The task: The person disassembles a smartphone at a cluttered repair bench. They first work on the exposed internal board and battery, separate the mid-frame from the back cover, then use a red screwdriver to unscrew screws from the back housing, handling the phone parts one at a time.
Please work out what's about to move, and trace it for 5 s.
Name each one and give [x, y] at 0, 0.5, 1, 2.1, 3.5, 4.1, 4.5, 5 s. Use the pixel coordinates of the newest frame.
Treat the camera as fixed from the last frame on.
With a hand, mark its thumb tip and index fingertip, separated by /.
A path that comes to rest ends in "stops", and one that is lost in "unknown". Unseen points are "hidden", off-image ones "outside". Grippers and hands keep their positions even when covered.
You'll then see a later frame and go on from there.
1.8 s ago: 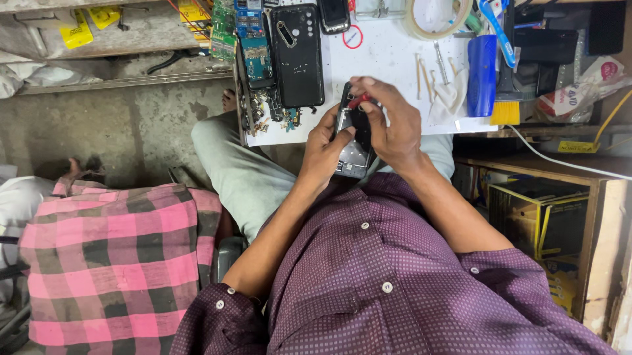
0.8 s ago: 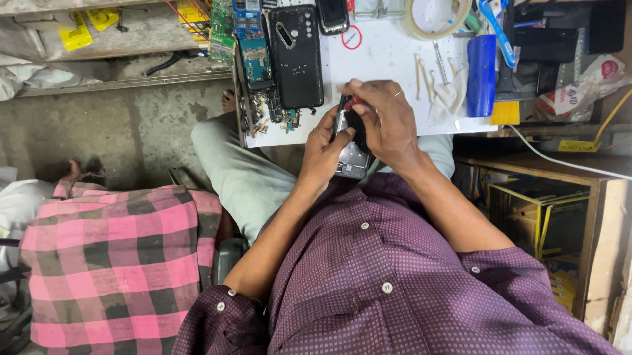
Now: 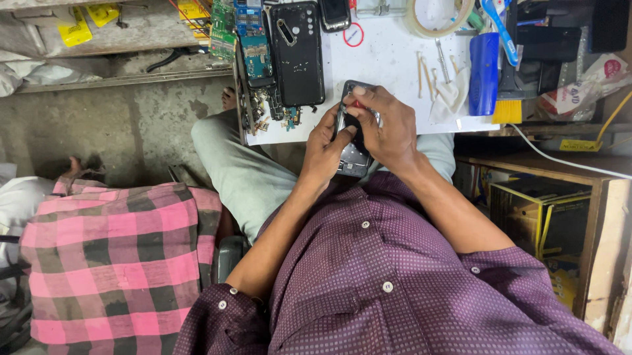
black smartphone with exposed inner frame: [355, 129] [357, 130] [345, 113] [341, 105] [334, 111] [348, 111] stops
red precision screwdriver: [355, 104] [363, 106] [436, 69] [378, 112] [394, 108] [390, 103] [395, 105] [382, 100]
left hand: [352, 131]/[351, 101] [351, 131]/[349, 102] [341, 117]/[332, 89] [343, 105]/[325, 74] [335, 110]/[312, 75] [352, 120]/[319, 80] stops
right hand: [354, 104]/[360, 85] [355, 107]/[370, 87] [417, 79]/[417, 61] [363, 112]/[362, 114] [371, 111]/[369, 99] [368, 110]/[372, 96] [376, 105]/[376, 96] [366, 111]/[367, 99]

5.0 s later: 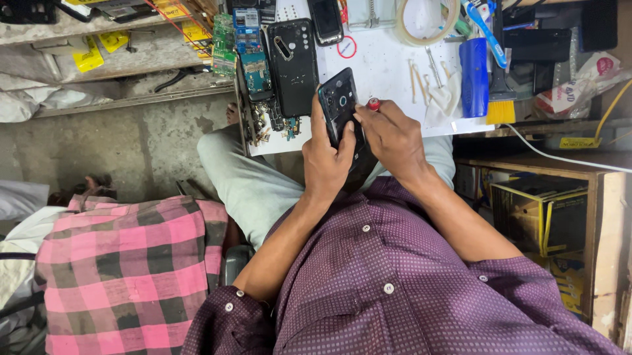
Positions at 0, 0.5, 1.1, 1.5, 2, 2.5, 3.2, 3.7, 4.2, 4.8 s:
black smartphone with exposed inner frame: [343, 117] [336, 115] [363, 107] [368, 106] [350, 113] [349, 111] [361, 112] [403, 84] [461, 63] [398, 85]
red precision screwdriver: [374, 106] [385, 118] [393, 101] [397, 97] [393, 111] [390, 111] [397, 105] [445, 77] [510, 67] [425, 124]
small SIM card tray: hidden hidden hidden hidden hidden hidden [310, 124] [295, 130] hidden hidden
left hand: [350, 126]/[316, 90] [335, 117]/[310, 84] [360, 122]/[347, 100] [354, 110]/[354, 113] [341, 120]/[337, 119] [333, 123]/[326, 119] [325, 127]/[319, 121] [319, 110]/[318, 109] [375, 108]/[382, 97] [387, 91]/[385, 77]
right hand: [360, 117]/[360, 106] [373, 109]/[368, 106] [373, 133]/[380, 113] [380, 130]/[384, 115] [377, 129]/[372, 110] [373, 130]/[369, 111] [377, 128]/[379, 107] [410, 101]/[421, 85] [467, 85]/[477, 70] [419, 98]/[416, 90]

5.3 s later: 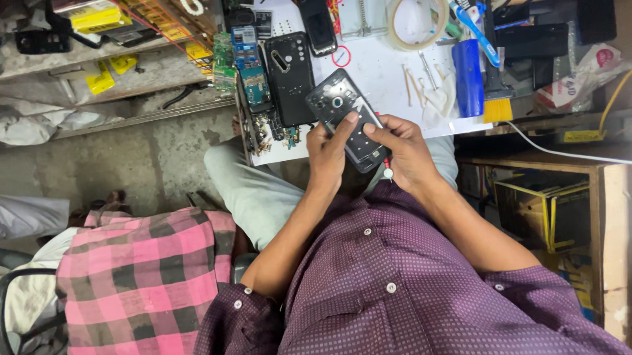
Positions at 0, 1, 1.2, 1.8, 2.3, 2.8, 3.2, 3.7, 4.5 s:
black smartphone with exposed inner frame: [349, 120] [282, 143] [307, 146] [266, 163] [272, 165] [279, 158] [318, 134] stops
red precision screwdriver: [386, 158] [391, 116] [391, 113] [354, 85] [329, 76] [345, 74] [366, 99] [370, 104] [366, 111]
left hand: [351, 118]/[352, 122] [278, 138]/[290, 125] [314, 139]/[319, 127] [269, 154]/[271, 138] [274, 157]/[273, 140] [282, 150]/[235, 119] [318, 119]/[323, 110] [319, 125]/[320, 118] [326, 128]/[324, 124]
right hand: [369, 129]/[362, 125] [393, 115]/[394, 83] [387, 111]/[409, 74] [350, 90]/[367, 74] [327, 79]/[337, 66] [350, 71]/[362, 58] [376, 94]/[387, 83] [375, 102]/[392, 88] [370, 112]/[386, 96]

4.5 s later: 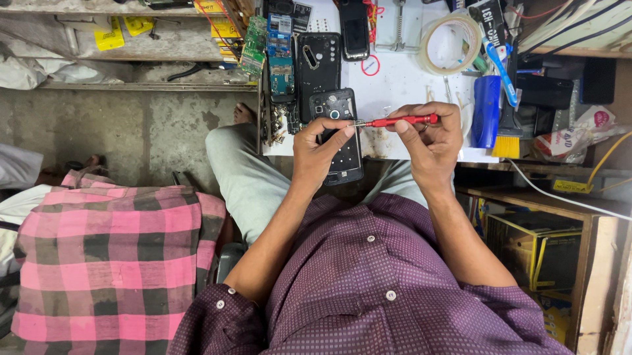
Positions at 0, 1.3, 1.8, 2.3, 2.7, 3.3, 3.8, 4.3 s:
black smartphone with exposed inner frame: [337, 136] [341, 141] [343, 143] [342, 142] [342, 142] [349, 148] stops
red precision screwdriver: [397, 121] [402, 122] [403, 122] [402, 121] [401, 122] [428, 116] [401, 131] [400, 129]
left hand: [351, 130]/[349, 126] [352, 134]/[353, 129] [354, 135]/[355, 130] [353, 136]/[353, 129] [353, 136]/[354, 130] [359, 139]/[326, 100] [357, 139]/[331, 103] [357, 140]/[332, 103]
right hand: [400, 123]/[420, 110] [404, 123]/[422, 111] [406, 123]/[423, 111] [402, 123]/[420, 111] [401, 126]/[421, 112] [423, 119]/[457, 99] [395, 134]/[420, 115] [393, 133]/[416, 113]

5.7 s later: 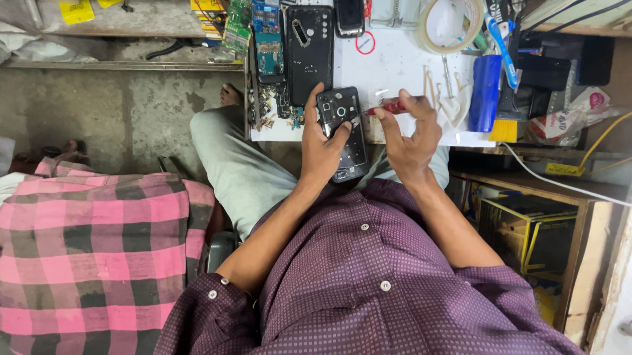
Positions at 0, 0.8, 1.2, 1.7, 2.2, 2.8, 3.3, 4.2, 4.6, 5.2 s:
black smartphone with exposed inner frame: [342, 134] [343, 134] [343, 134] [342, 135] [316, 141] [294, 143] [280, 141] stops
red precision screwdriver: [388, 108] [387, 107] [381, 108] [384, 105] [390, 79] [324, 64] [325, 49] [331, 64] [342, 64] [353, 52]
left hand: [348, 125]/[322, 84] [348, 126]/[323, 84] [348, 126]/[323, 84] [348, 125]/[324, 83] [321, 133]/[293, 91] [296, 132]/[262, 91] [282, 132]/[244, 92] [280, 131]/[243, 92] [279, 129]/[242, 91] [278, 129]/[247, 98]
right hand: [383, 109]/[404, 90] [376, 110]/[400, 94] [377, 108]/[395, 92] [377, 110]/[399, 88] [384, 72]/[394, 52] [334, 82]/[306, 76] [337, 68]/[309, 53] [342, 84]/[312, 75] [350, 84]/[323, 73] [352, 76]/[327, 61]

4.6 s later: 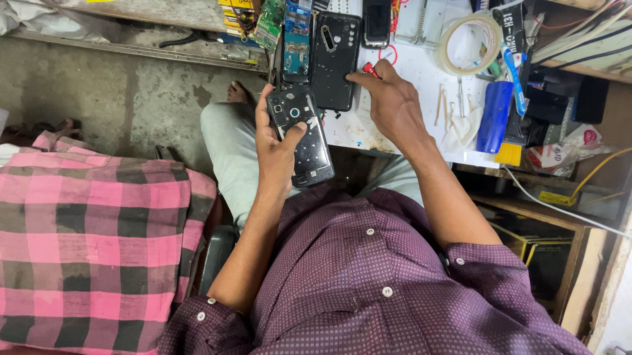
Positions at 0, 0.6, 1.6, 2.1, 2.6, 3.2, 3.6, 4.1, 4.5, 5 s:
black smartphone with exposed inner frame: [300, 136] [299, 136] [296, 136] [298, 133] [303, 129] [353, 123] [398, 123] [395, 122] stops
red precision screwdriver: [371, 71] [386, 60] [364, 80] [391, 84] [381, 83] [435, 101] [462, 114] [459, 115] [457, 119] [456, 122]
left hand: [304, 125]/[271, 84] [302, 125]/[275, 92] [300, 123]/[275, 93] [300, 118]/[281, 97] [303, 119]/[280, 84] [359, 116]/[363, 106] [410, 120]/[412, 113] [407, 121]/[407, 119] [402, 122]/[400, 118] [400, 123]/[400, 120]
right hand: [375, 91]/[352, 77] [381, 83]/[359, 66] [369, 100]/[344, 89] [392, 69]/[401, 39] [385, 76]/[393, 56] [438, 99]/[459, 77] [462, 115]/[485, 94] [459, 117]/[482, 98] [455, 120]/[479, 104] [451, 125]/[477, 111]

